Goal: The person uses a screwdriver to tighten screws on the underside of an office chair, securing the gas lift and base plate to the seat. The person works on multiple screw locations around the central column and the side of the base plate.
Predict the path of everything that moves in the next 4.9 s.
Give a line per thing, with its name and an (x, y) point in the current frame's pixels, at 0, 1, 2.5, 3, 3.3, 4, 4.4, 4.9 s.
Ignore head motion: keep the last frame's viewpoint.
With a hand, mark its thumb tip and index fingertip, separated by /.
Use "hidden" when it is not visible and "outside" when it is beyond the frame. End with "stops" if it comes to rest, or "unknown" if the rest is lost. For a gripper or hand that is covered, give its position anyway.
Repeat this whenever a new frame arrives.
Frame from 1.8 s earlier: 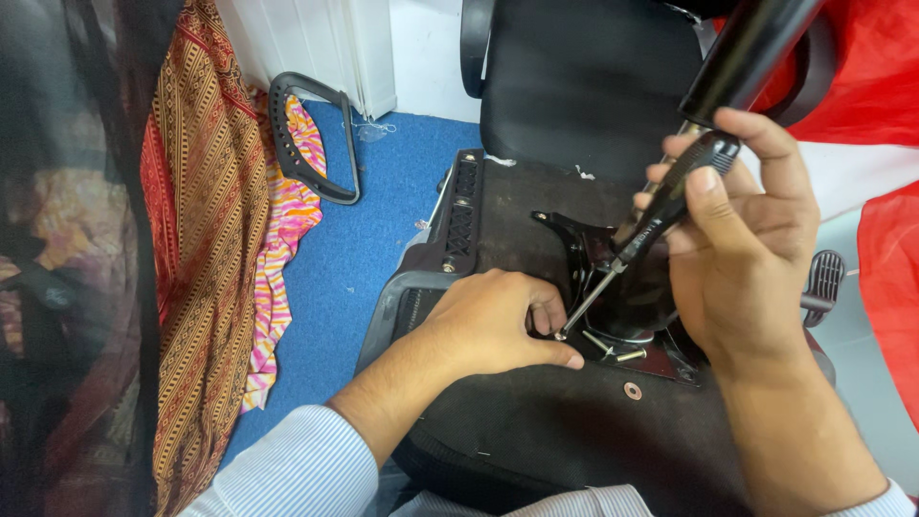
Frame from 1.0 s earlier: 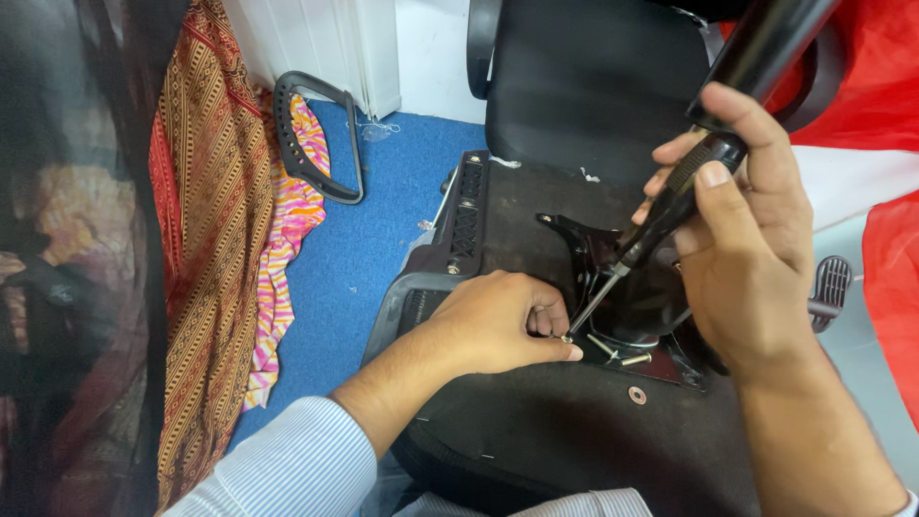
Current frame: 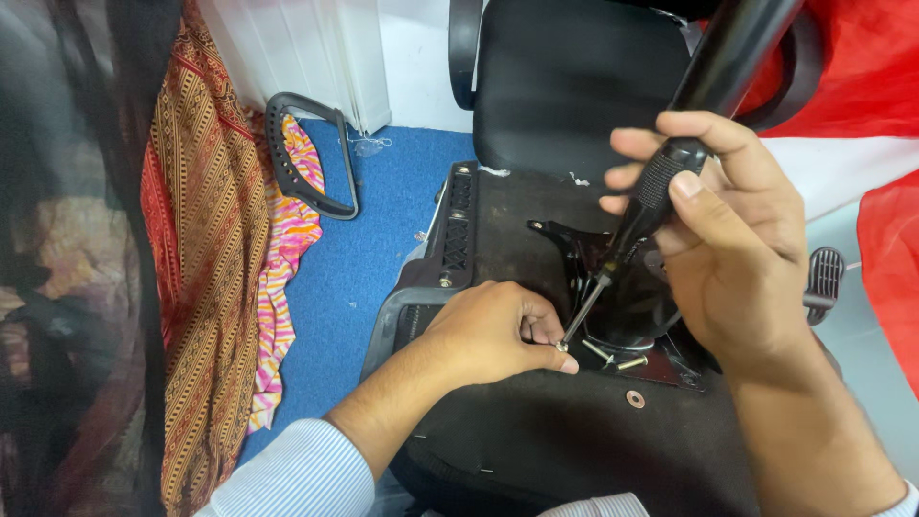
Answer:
black-handled screwdriver: (636, 227) (630, 235) (644, 240) (642, 244) (640, 245) (647, 240) stops
right hand: (679, 183)/(674, 135) (644, 195)/(661, 133) (697, 195)/(692, 140) (729, 173)/(695, 136) (701, 194)/(690, 140) (693, 182)/(684, 124) (695, 181)/(697, 101) (676, 211)/(667, 134)

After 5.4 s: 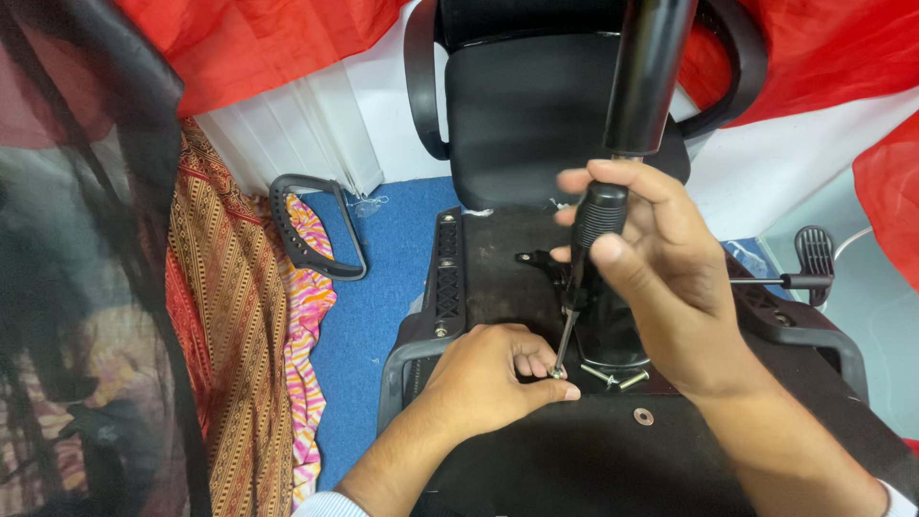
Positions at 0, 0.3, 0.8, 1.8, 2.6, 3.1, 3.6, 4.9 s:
black-handled screwdriver: (587, 267) (593, 263) (592, 267) (607, 277) (603, 277) (601, 275) (610, 269) (780, 241)
long silver bolt: (557, 373) (559, 376) (560, 379) (557, 380) (553, 377) (551, 376) (546, 370) (634, 370)
left hand: (573, 400)/(552, 383) (577, 403)/(553, 380) (577, 407)/(552, 383) (581, 405)/(539, 389) (582, 405)/(533, 387) (576, 411)/(541, 383) (574, 399)/(530, 381) (648, 385)/(645, 366)
right hand: (599, 248)/(596, 176) (616, 239)/(618, 154) (600, 253)/(605, 175) (614, 259)/(638, 163) (576, 272)/(637, 183) (571, 272)/(638, 178) (636, 238)/(671, 151) (848, 201)/(825, 176)

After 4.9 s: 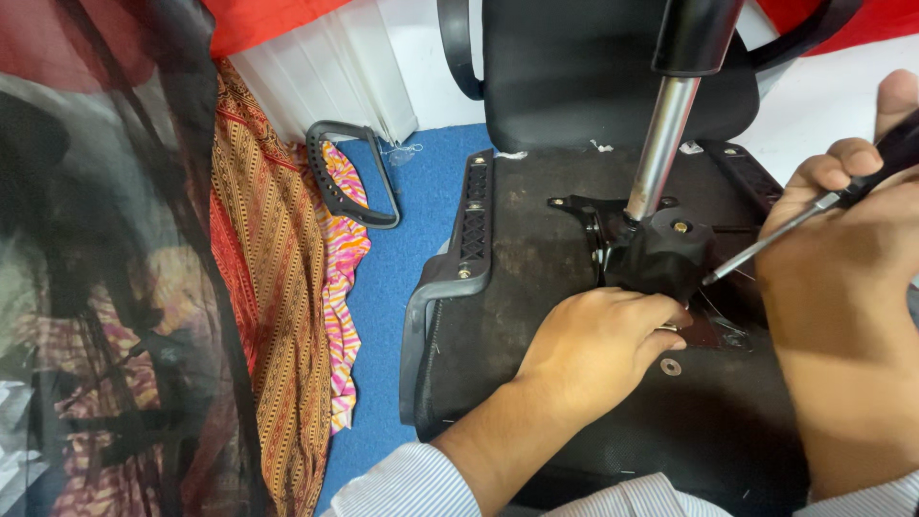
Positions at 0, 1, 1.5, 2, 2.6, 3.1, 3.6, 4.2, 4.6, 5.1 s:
black-handled screwdriver: (847, 194) (823, 188) (824, 178) (849, 164) (679, 75) (507, 97) (493, 132) (467, 172) (448, 179) (447, 180)
long silver bolt: (666, 327) (654, 344) (648, 352) stops
left hand: (681, 340)/(680, 322) (668, 347)/(670, 336) (534, 261)/(529, 236) (572, 309)/(562, 291) (569, 314)/(560, 302) (566, 314)/(559, 305) (482, 282)/(425, 239) (487, 288)/(426, 252) stops
right hand: outside/(914, 117) outside/(883, 109) (899, 107)/(877, 75) (911, 91)/(883, 87) (697, 7)/outside (479, 60)/(487, 14) (483, 83)/(495, 62) (455, 141)/(459, 112) (448, 136)/(424, 103) (448, 123)/(420, 101)

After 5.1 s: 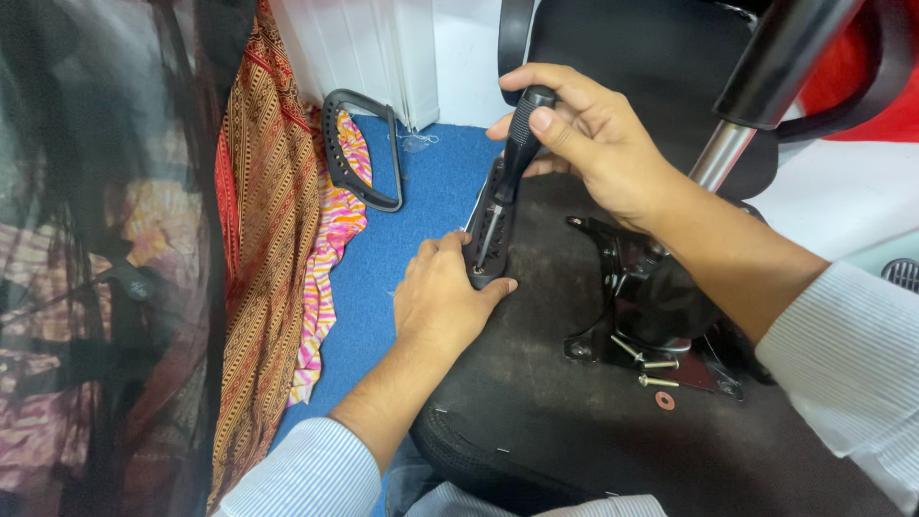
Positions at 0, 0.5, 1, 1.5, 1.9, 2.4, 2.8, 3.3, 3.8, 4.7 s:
left hand: (512, 288)/(463, 239) (511, 288)/(473, 248) (511, 286)/(478, 258) (519, 269)/(483, 242) (493, 207)/(495, 190) (506, 194)/(499, 177) (523, 196)/(493, 182) (496, 192)/(495, 171) (502, 195)/(507, 185) (468, 250)/(482, 225)
right hand: (533, 114)/(506, 86) (517, 137)/(500, 82) (515, 132)/(499, 85) (513, 138)/(499, 88) (518, 144)/(500, 78) (519, 140)/(499, 82) (516, 138)/(508, 81) (518, 147)/(505, 90) (521, 152)/(514, 93) (524, 148)/(509, 106)

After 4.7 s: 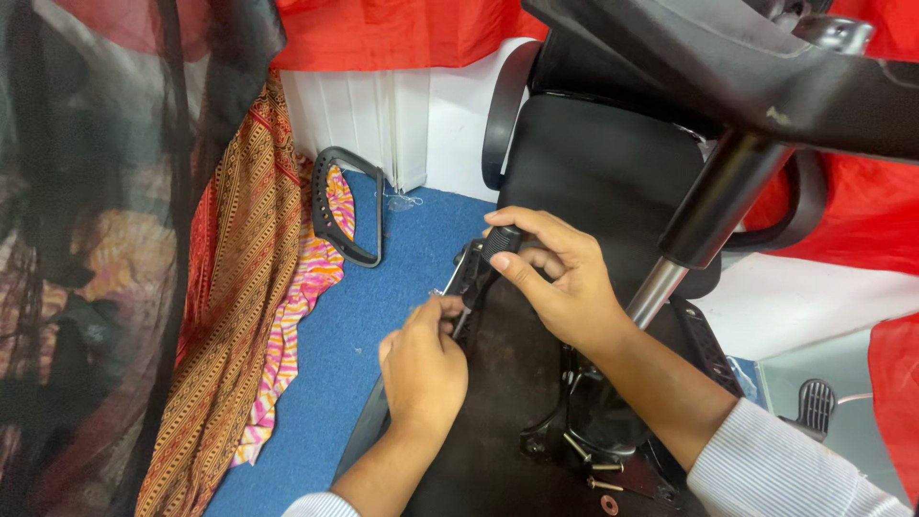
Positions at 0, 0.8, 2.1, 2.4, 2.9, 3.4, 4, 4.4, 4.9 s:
left hand: (439, 332)/(455, 309) (444, 340)/(465, 331) (475, 359)/(436, 347) stops

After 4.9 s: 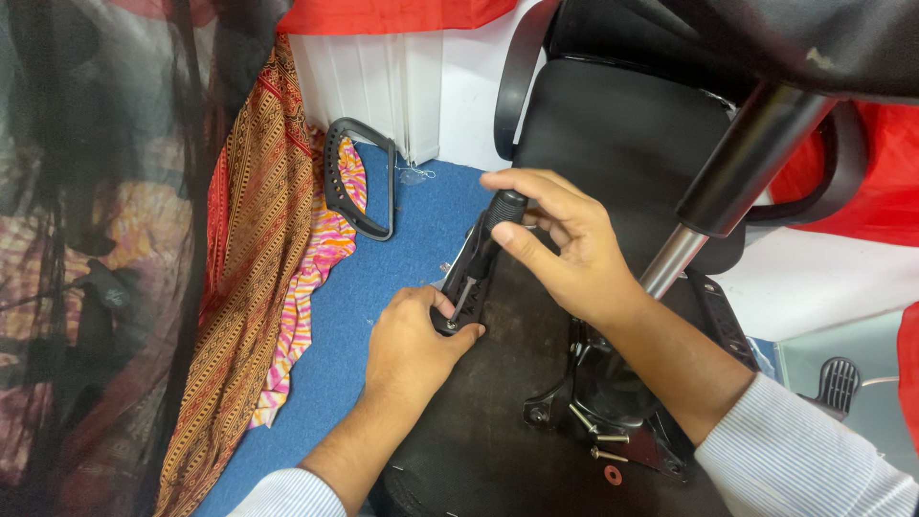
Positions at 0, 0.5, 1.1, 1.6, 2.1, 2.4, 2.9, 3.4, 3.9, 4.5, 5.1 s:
right hand: (501, 234)/(488, 187) (503, 226)/(484, 193) (500, 232)/(487, 186) (504, 223)/(489, 183) (505, 219)/(494, 175) (502, 221)/(501, 179) (501, 229)/(496, 182) (512, 222)/(500, 182) (507, 226)/(497, 180) (510, 223)/(497, 174) (513, 220)/(497, 182)

